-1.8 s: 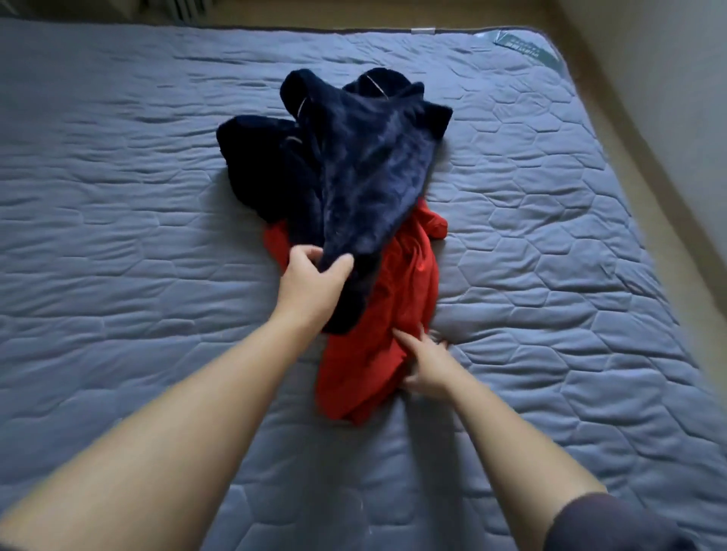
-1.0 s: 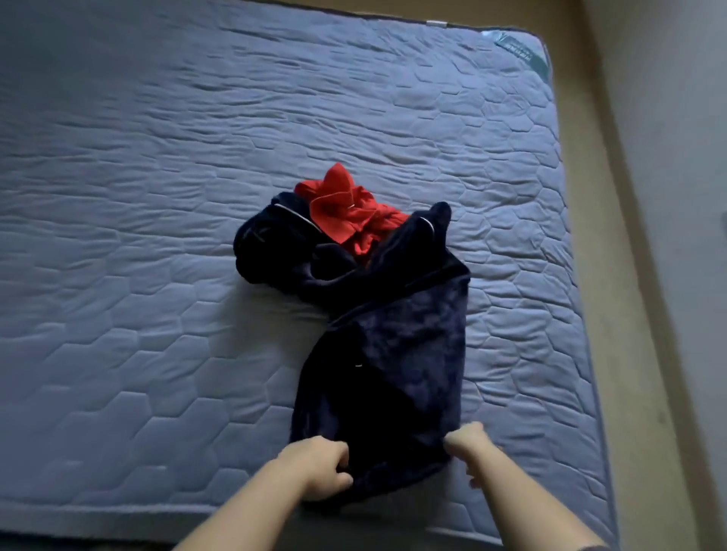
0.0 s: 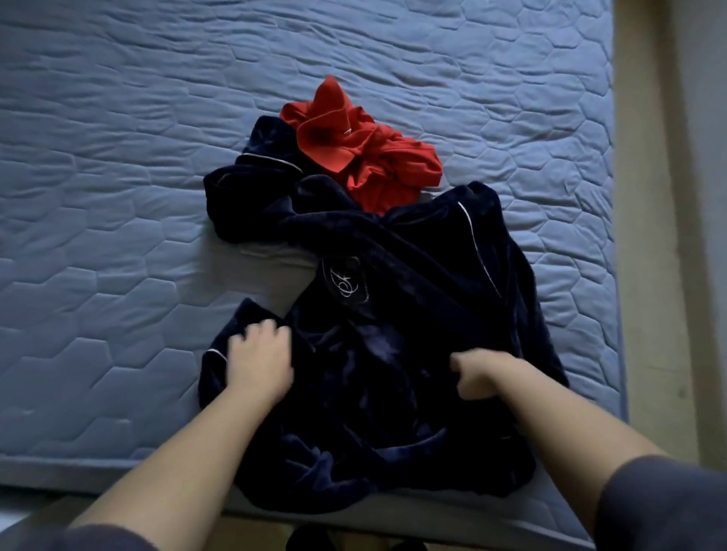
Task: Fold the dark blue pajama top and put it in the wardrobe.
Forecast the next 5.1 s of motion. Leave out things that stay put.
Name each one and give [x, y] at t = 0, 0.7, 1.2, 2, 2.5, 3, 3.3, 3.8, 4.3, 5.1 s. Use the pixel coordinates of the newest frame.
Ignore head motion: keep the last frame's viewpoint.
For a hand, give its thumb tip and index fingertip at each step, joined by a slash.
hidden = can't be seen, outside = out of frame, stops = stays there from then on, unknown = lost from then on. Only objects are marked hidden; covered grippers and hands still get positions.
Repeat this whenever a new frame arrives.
dark blue velvet pajama top: [392, 347] [386, 318] [381, 273] hidden hidden hidden hidden hidden [410, 330] [380, 333]
left hand: [282, 356]/[277, 336] [235, 386]/[238, 364] [243, 280]/[242, 279] unknown
right hand: [462, 388]/[456, 375] [306, 336]/[303, 319] [330, 108]/[341, 75] unknown

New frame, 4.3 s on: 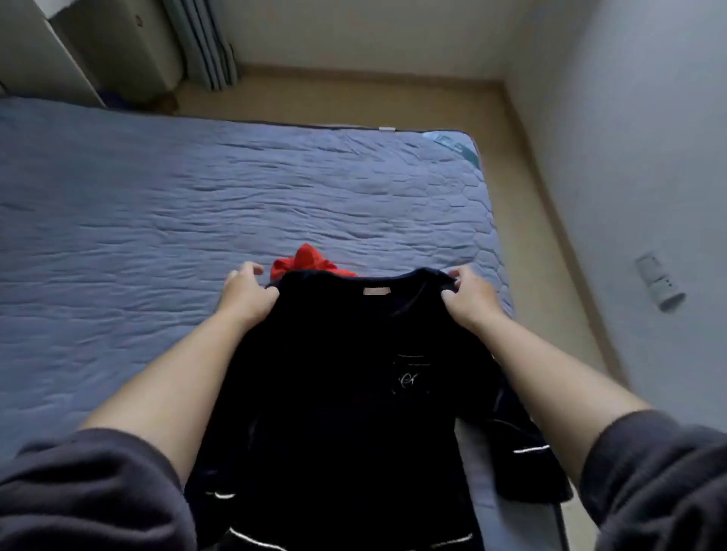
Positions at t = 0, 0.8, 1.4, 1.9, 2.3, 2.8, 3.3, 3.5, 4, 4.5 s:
dark blue velvet pajama top: [358, 415] [350, 423] [345, 430] [342, 422] [311, 415] [311, 405] [281, 394] [285, 391] [280, 388] [228, 392]
left hand: [272, 290]/[260, 275] [253, 528]/[236, 516] [218, 511]/[199, 524] [174, 497]/[168, 499] [23, 418]/[18, 421] [55, 422]/[50, 444] [16, 418]/[11, 423] [28, 422]/[25, 436] [20, 420]/[12, 441] [52, 385]/[49, 375]
right hand: [445, 291]/[450, 274] [435, 531]/[459, 499] [415, 521]/[432, 495] [255, 441]/[261, 405] [209, 416]/[205, 374] [198, 413]/[197, 376] [169, 405]/[172, 380] [163, 403]/[167, 375] [155, 411]/[153, 383] [141, 383]/[152, 382]

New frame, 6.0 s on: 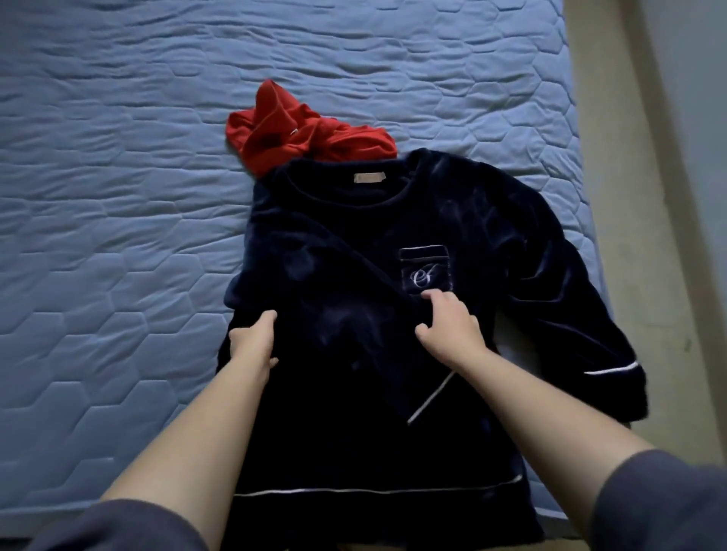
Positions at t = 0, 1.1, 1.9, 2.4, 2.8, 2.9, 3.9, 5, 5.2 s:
dark blue velvet pajama top: [375, 347] [332, 321] [350, 325] [419, 319] [437, 289] [450, 276] [582, 216] [601, 218] [603, 218]
left hand: [274, 312]/[264, 323] [217, 287]/[228, 287] [536, 348]/[540, 355] [604, 362]/[595, 366] [586, 288]/[572, 284] [576, 262]/[554, 244] outside outside outside
right hand: [422, 324]/[425, 292] [269, 230]/[268, 206] [611, 390]/[625, 374] outside outside outside outside outside outside

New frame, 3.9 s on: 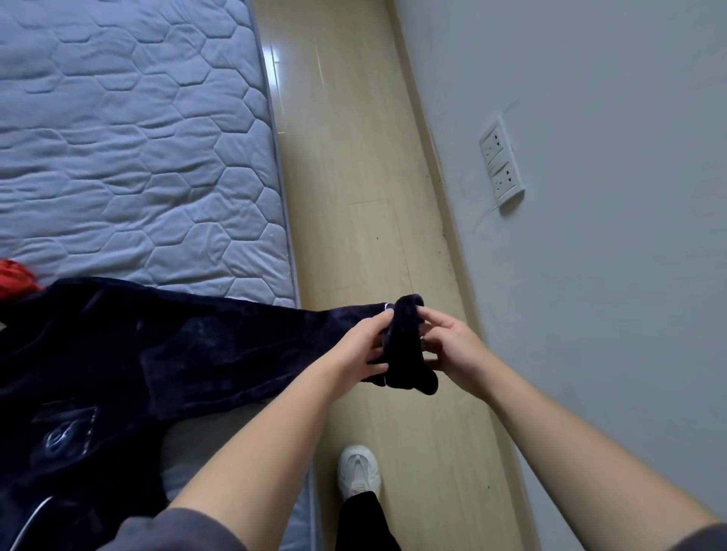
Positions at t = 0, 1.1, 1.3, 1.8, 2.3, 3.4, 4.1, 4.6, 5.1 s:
dark blue velvet pajama top: [97, 415] [214, 359] [220, 356] [203, 360] [80, 449] outside outside [68, 423] outside
left hand: [394, 311]/[403, 322] [428, 356]/[432, 366] [424, 357]/[431, 365] [413, 351]/[424, 360] [405, 328]/[406, 342] outside [5, 453]/outside [117, 290]/[113, 299] [92, 407]/[80, 362]
right hand: [423, 343]/[395, 311] [455, 376]/[434, 334] [450, 380]/[433, 339] [425, 364]/[420, 360] [434, 363]/[404, 356] outside [122, 431]/[120, 383] [182, 409]/[178, 419] [163, 421]/[170, 375]

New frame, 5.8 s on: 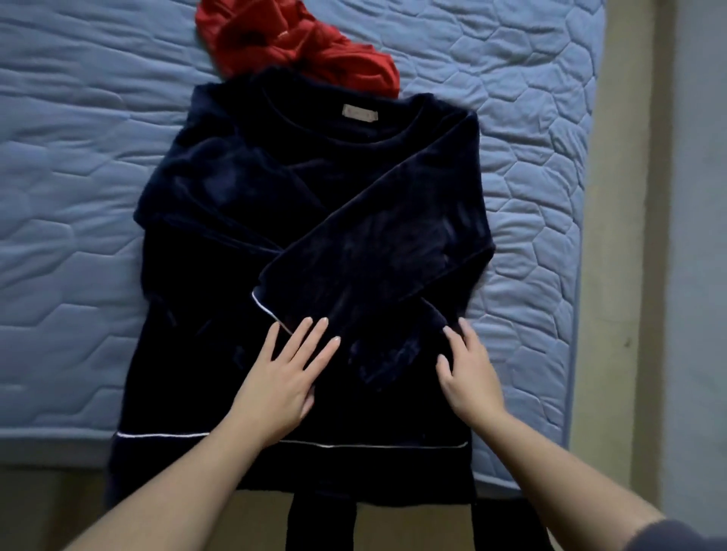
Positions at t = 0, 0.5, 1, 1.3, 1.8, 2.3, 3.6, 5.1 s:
dark blue velvet pajama top: [312, 284] [303, 293] [312, 299] [316, 298] [319, 310] [316, 309] [321, 318] [314, 220]
left hand: [310, 391]/[328, 337] [284, 432]/[295, 372] [369, 453]/[379, 403] [363, 480]/[372, 446] [215, 476]/[188, 453] [150, 462]/[142, 453] [106, 478]/[115, 470] [263, 215]/[234, 170]
right hand: [440, 355]/[445, 323] [439, 483]/[447, 406] [480, 488]/[474, 481] [481, 493]/[478, 482] [472, 505]/[475, 500] [483, 502]/[479, 494] [483, 497]/[486, 481] [386, 235]/[408, 198]

